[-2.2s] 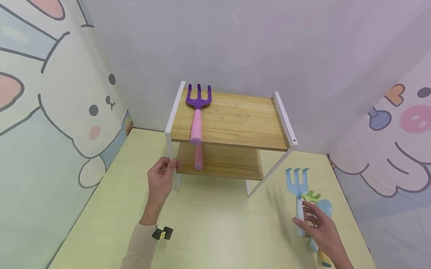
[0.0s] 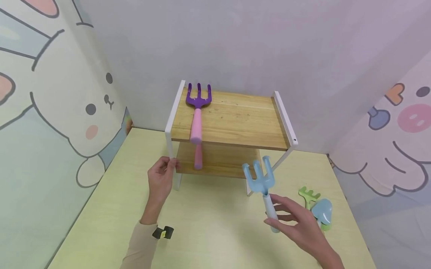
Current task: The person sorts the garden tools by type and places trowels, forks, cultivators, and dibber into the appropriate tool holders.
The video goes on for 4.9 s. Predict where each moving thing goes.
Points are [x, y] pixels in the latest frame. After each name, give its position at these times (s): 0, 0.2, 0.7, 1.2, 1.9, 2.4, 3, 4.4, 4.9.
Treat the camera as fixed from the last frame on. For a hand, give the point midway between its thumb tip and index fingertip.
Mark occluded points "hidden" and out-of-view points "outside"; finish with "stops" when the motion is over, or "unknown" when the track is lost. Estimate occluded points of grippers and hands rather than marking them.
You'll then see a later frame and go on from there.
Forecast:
light blue garden fork: [265, 194] [264, 192] [262, 181] [262, 165] [252, 143] [246, 129] [237, 119] [230, 110] [231, 111]
right hand: [270, 213] [268, 213] [269, 206] [268, 192] [257, 167] [251, 148] [237, 133] [231, 118] [239, 124]

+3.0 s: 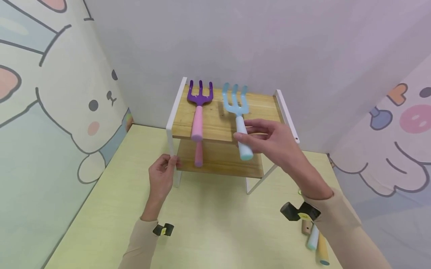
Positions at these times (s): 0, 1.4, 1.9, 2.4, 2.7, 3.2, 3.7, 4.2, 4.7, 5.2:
light blue garden fork: [239, 117] [232, 108] stops
right hand: [239, 132] [233, 116] [241, 122] [249, 134] [255, 140] [258, 159] [262, 167] [268, 178] [275, 187] [279, 193]

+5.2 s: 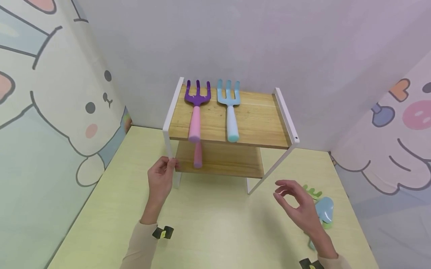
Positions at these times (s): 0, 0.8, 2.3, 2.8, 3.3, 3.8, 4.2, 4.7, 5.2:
green rake with wooden handle: [312, 196] [312, 196] [309, 209] [308, 209] [307, 210] [302, 210] [302, 209] [301, 209] [297, 209]
right hand: [280, 193] [290, 200] [313, 217] [312, 220] [311, 221] [307, 222] [306, 221] [305, 221] [302, 222]

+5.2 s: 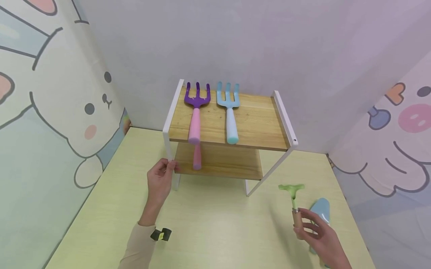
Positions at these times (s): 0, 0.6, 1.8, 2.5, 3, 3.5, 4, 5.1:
green rake with wooden handle: [296, 210] [290, 209] [280, 195] [280, 182] [279, 161] [277, 141] [272, 126] [261, 115]
right hand: [300, 223] [296, 223] [287, 213] [290, 204] [289, 184] [285, 161] [278, 142] [265, 125]

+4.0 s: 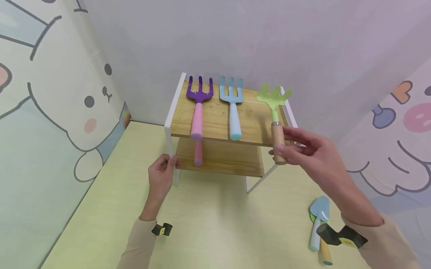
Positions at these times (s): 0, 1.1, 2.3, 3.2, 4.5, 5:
green rake with wooden handle: [276, 123] [265, 112] [262, 109] stops
right hand: [282, 140] [269, 122] [273, 123] [279, 146] [280, 177] [281, 186]

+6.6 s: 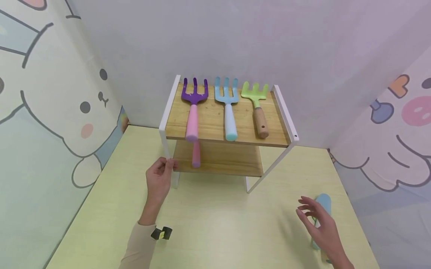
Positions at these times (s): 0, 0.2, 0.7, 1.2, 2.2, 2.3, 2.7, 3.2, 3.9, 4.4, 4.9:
light blue trowel: [319, 217] [319, 217] [319, 217] [319, 217] [318, 219] [318, 219] [316, 218] [315, 216] [311, 209] [308, 208] [303, 208]
right hand: [302, 208] [305, 213] [315, 224] [322, 230] [318, 233] [318, 232] [319, 232] [318, 231] [315, 228] [313, 227] [308, 228]

